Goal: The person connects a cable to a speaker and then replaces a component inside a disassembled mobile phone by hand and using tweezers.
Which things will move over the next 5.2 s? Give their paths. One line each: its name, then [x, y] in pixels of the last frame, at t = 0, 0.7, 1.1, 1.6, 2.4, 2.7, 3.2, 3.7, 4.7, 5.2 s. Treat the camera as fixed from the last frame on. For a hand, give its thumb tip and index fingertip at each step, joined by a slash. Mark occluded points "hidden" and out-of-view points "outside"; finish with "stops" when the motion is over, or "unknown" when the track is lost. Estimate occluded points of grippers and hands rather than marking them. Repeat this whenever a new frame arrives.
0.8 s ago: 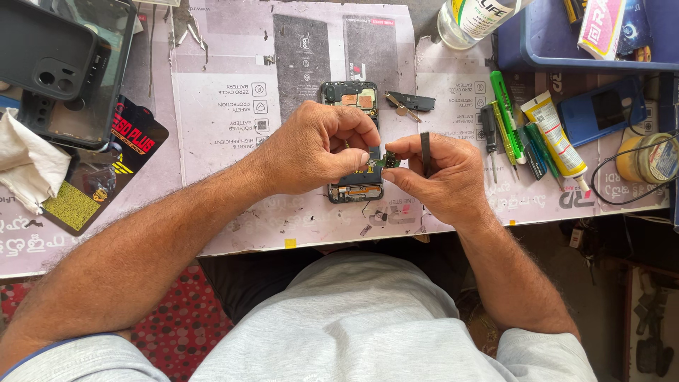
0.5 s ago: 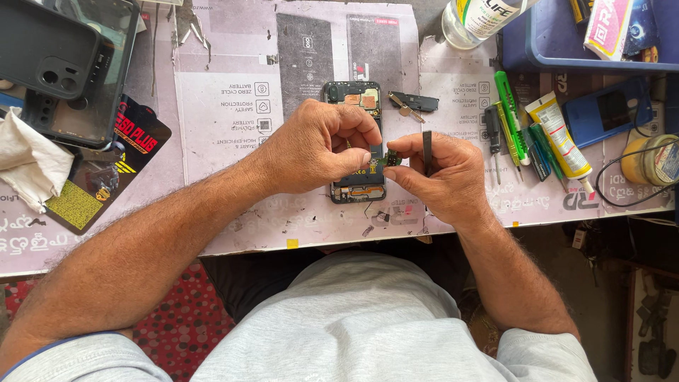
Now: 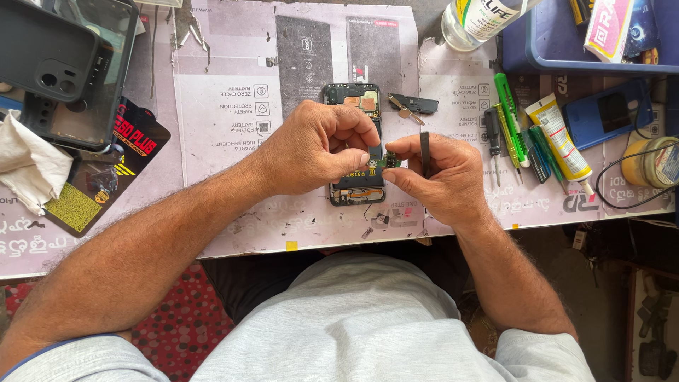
small green circuit board: [387, 161] [388, 159] [381, 153] [384, 165] [355, 206] [354, 203] stops
metal tweezers: [424, 154] [428, 163] [404, 170] [418, 165] [387, 217] [384, 211] [383, 210] [381, 207] [380, 202] [378, 199]
left hand: [363, 160]/[372, 152] [370, 153]/[375, 137] [376, 160]/[377, 131] [361, 154]/[371, 130] [339, 178]/[346, 170] [339, 184]/[340, 185] [339, 184]/[340, 183] [336, 187]/[341, 183] [337, 191]/[343, 181] [343, 196]/[342, 180]
right hand: [387, 175]/[391, 149] [384, 172]/[391, 149] [376, 164]/[390, 135] [376, 173]/[394, 147] [368, 221]/[365, 202] [367, 217]/[362, 196] [367, 218]/[362, 196] [366, 212]/[361, 195] [362, 208]/[364, 194] [361, 205]/[363, 194]

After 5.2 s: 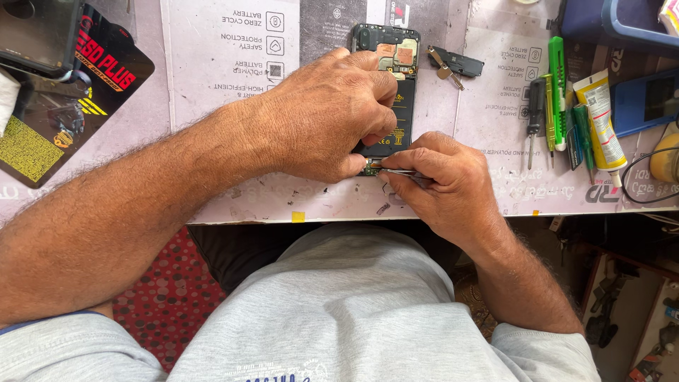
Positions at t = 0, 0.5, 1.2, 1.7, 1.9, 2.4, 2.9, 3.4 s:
metal tweezers: [404, 173] [407, 175] [407, 160] [424, 159] [450, 150] [410, 155] [409, 153] [448, 138]
left hand: [362, 164]/[365, 145] [360, 160]/[363, 145] [361, 153]/[363, 148] [360, 154]/[360, 150] [360, 150]/[360, 147] [368, 154]/[362, 148] [366, 154]/[364, 148] [362, 140]/[364, 137]
right hand: [383, 177]/[388, 165] [389, 178]/[390, 165] [385, 178]/[390, 158] [406, 165]/[409, 158] [426, 156]/[429, 153] [385, 178]/[396, 155] [384, 177]/[397, 156] [438, 141]/[438, 137]

